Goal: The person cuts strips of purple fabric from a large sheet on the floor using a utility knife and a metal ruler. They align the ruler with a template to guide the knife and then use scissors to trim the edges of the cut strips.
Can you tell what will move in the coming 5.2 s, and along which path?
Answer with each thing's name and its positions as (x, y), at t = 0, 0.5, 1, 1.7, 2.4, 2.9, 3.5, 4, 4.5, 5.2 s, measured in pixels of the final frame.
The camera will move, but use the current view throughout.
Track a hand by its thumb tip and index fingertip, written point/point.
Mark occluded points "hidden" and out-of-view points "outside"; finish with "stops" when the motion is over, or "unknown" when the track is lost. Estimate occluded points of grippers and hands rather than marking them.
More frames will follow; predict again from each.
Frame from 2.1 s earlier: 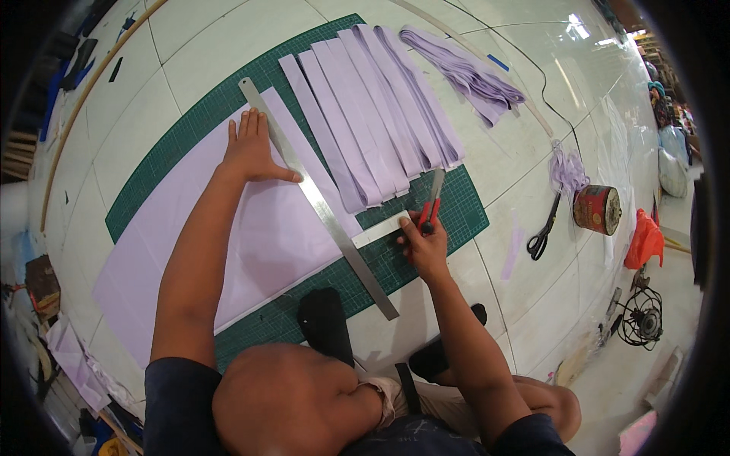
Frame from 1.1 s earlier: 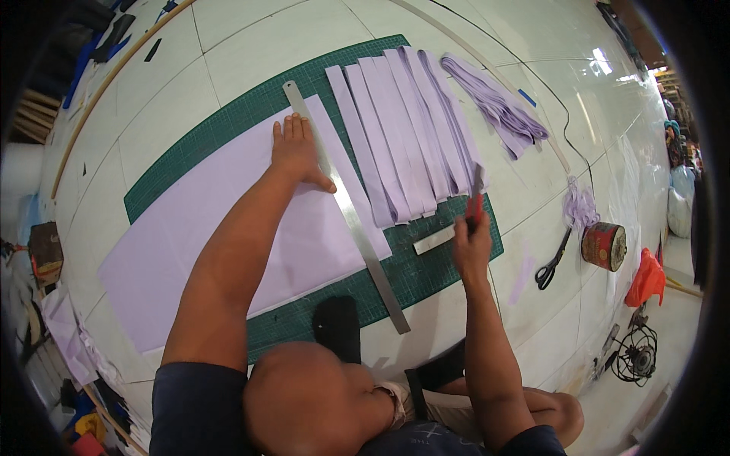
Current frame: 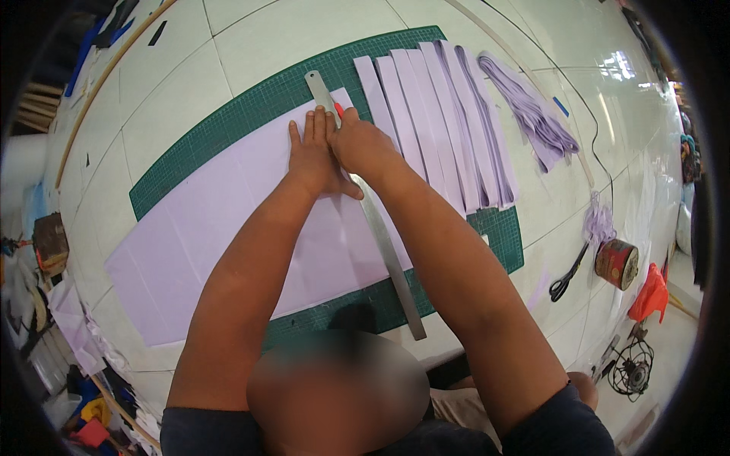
red utility knife: (340, 112) (398, 242) (421, 299) (344, 111) (394, 235) (408, 274) (435, 255) (408, 196) (419, 253) (421, 260)
metal ruler: (368, 205) (371, 207) (367, 205) (372, 205) (370, 204) (365, 198) (371, 206) (367, 204) (374, 225) (370, 215)
left hand: (351, 197)/(329, 115) (352, 196)/(327, 113) (351, 195)/(326, 112) (356, 198)/(334, 117) (353, 195)/(328, 113) (350, 194)/(326, 112) (354, 189)/(328, 112) (334, 143)/(325, 103) (327, 137)/(317, 98) (330, 144)/(318, 97)
right hand: (338, 141)/(350, 134) (395, 266)/(409, 258) (420, 320)/(434, 314) (337, 130)/(356, 131) (392, 258)/(406, 249) (407, 302)/(420, 294) (428, 282)/(444, 275) (398, 224)/(414, 217) (409, 286)/(427, 266) (412, 290)/(429, 272)

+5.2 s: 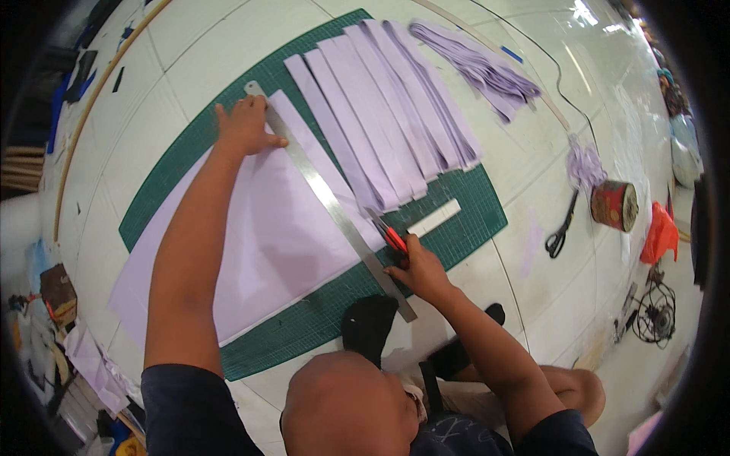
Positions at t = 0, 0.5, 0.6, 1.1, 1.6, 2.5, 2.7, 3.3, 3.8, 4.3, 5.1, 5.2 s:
red utility knife: (394, 238) (350, 182) (324, 149) (280, 115) (276, 111) (390, 261) (326, 157) (282, 120) (316, 167) (399, 284) (278, 117) (278, 115)
metal ruler: (330, 203) (325, 199) (329, 197) (275, 121) (330, 206) (326, 195) (329, 191) (352, 232) (321, 190) (328, 201) stops
left hand: (280, 145)/(261, 104) (278, 144)/(252, 99) (281, 143)/(256, 99) (281, 144)/(259, 91) (279, 141)/(278, 95) (276, 145)/(265, 86) (283, 143)/(263, 81) (277, 141)/(274, 91) (279, 142)/(277, 94) (275, 144)/(272, 91) (278, 145)/(260, 81) (278, 145)/(260, 81)
right hand: (391, 271)/(405, 249) (354, 211)/(361, 194) (333, 179)/(339, 166) (288, 144)/(293, 134) (288, 137)/(293, 131) (399, 290)/(407, 275) (339, 191)/(346, 179) (290, 144)/(296, 136) (329, 189)/(333, 182) (411, 309)/(417, 296) (288, 138)/(294, 133) (287, 137)/(293, 132)

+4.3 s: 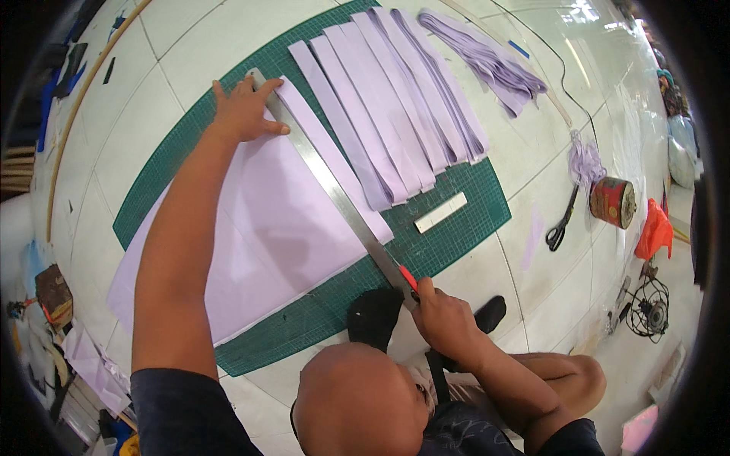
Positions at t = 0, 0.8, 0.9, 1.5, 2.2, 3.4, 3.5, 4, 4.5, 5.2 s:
red utility knife: (408, 277) (284, 105) (285, 102) (404, 272) (449, 252) (353, 206) (353, 206) (405, 279) (424, 249) (412, 271)
purple fabric strip: (338, 164) (338, 164) (338, 164) (338, 164) (335, 163) (365, 164) (365, 164) (365, 164) (365, 164) (346, 165)
left hand: (280, 133)/(277, 78) (284, 133)/(265, 67) (284, 134)/(265, 67) (286, 132)/(267, 66) (282, 86)/(273, 81) (318, 170)/(318, 136) (317, 169)/(318, 135) (319, 170)/(322, 139) (316, 153)/(310, 111) (299, 76)/(290, 71)
right hand: (420, 302)/(426, 289) (296, 127)/(301, 122) (295, 126)/(301, 120) (418, 294)/(420, 286) (443, 277)/(453, 267) (365, 233)/(372, 225) (364, 233)/(370, 223) (417, 302)/(421, 293) (413, 275)/(427, 270) (405, 290)/(419, 281)

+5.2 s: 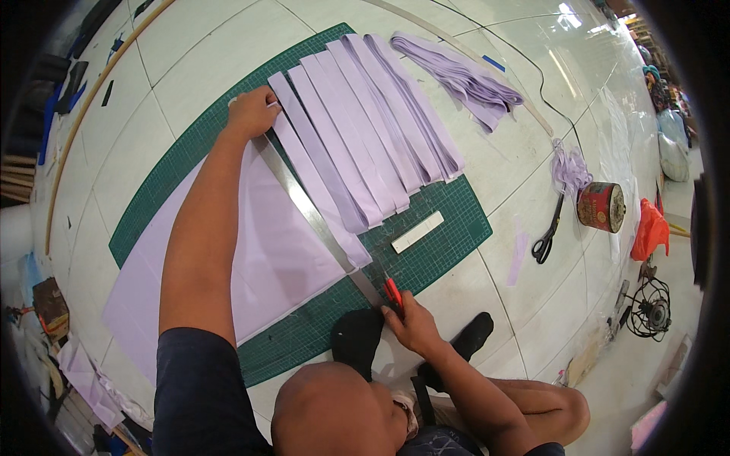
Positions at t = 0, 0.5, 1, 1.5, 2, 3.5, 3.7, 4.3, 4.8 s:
red utility knife: (392, 292) (363, 278) (395, 282) (515, 228) (515, 255) (459, 264) (448, 260) (409, 289) (419, 295)
purple fabric strip: (318, 190) (310, 172) (305, 166) (304, 167) (301, 166) (297, 159) (297, 159) (286, 159) (294, 164)
left hand: (279, 107)/(271, 102) (265, 88)/(257, 86) (260, 85)/(249, 77) (332, 244)/(320, 228) (333, 239)/(326, 231) (227, 259)/(215, 232) (232, 216)/(220, 184) (337, 240)/(319, 231) (326, 241)/(321, 240)
right hand: (386, 311)/(400, 302) (365, 299)/(378, 288) (392, 302)/(406, 291) (506, 242)/(515, 226) (494, 260)/(502, 246) (452, 258)/(455, 239) (446, 255)/(455, 232) (410, 300)/(419, 277) (536, 247)/(548, 245)

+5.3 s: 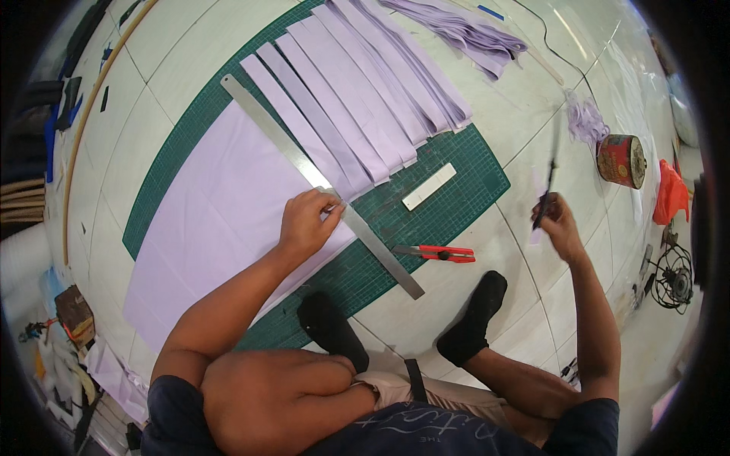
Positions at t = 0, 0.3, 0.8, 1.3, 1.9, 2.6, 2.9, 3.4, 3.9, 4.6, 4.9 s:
red utility knife: (438, 253) (438, 253) (438, 253) (438, 253) (438, 253) (438, 253) (441, 225) (465, 226) stops
metal ruler: (319, 184) (319, 184) (319, 184) (319, 184) (319, 184) (319, 184) (319, 184) (311, 171) (306, 181) (317, 188) (321, 191)
white rectangular template: (429, 186) (429, 186) (429, 186) (429, 186) (429, 186) (429, 186) (429, 186) (429, 186) (429, 186) (420, 190) (388, 210)
black scissors: (547, 192) (402, 255) (388, 249) (395, 242) (549, 205) (540, 206) stops
left hand: (341, 208)/(337, 205) (339, 210)/(335, 208) (335, 208)/(330, 206) (335, 210)/(330, 213) (342, 214)/(342, 208) (253, 150)/(228, 124) (256, 146)/(234, 119) (259, 147)/(240, 117) (261, 152)/(236, 116) unknown
right hand: (536, 212)/(539, 202) (424, 278)/(432, 287) (403, 269)/(417, 280) (410, 268)/(424, 268) (537, 221)/(551, 229) (454, 262)/(461, 224) (461, 247)/(467, 232) (383, 266)/(392, 240) (378, 276)/(384, 254) (434, 179)/(451, 169) (408, 198)/(419, 185)

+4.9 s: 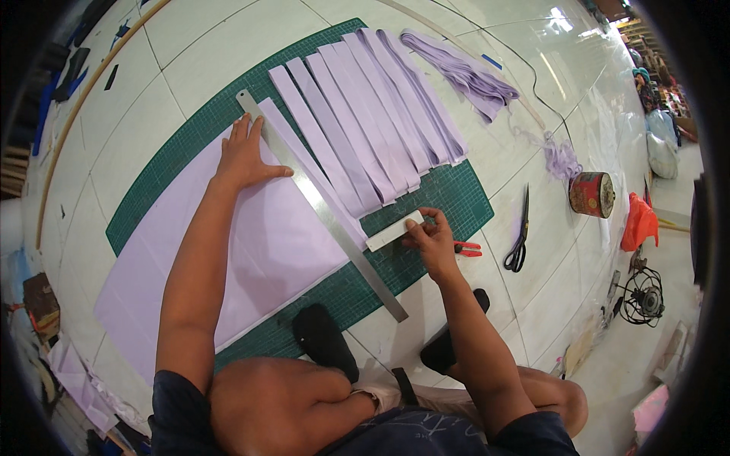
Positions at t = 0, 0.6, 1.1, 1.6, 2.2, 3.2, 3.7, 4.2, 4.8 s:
metal ruler: (322, 209) (323, 203) (322, 204) (319, 209) (318, 203) (315, 198) (314, 196) (318, 204) (318, 210)
white rectangular template: (395, 230) (381, 234) (383, 230) (379, 233) (376, 218) (288, 100) (287, 101) (377, 189) (379, 233)
right hand: (409, 222)/(417, 212) (393, 222)/(403, 209) (395, 218)/(405, 206) (391, 222)/(400, 213) (395, 206)/(402, 196) (304, 88)/(315, 85) (303, 88)/(313, 85) (402, 173)/(404, 165) (397, 221)/(400, 213)

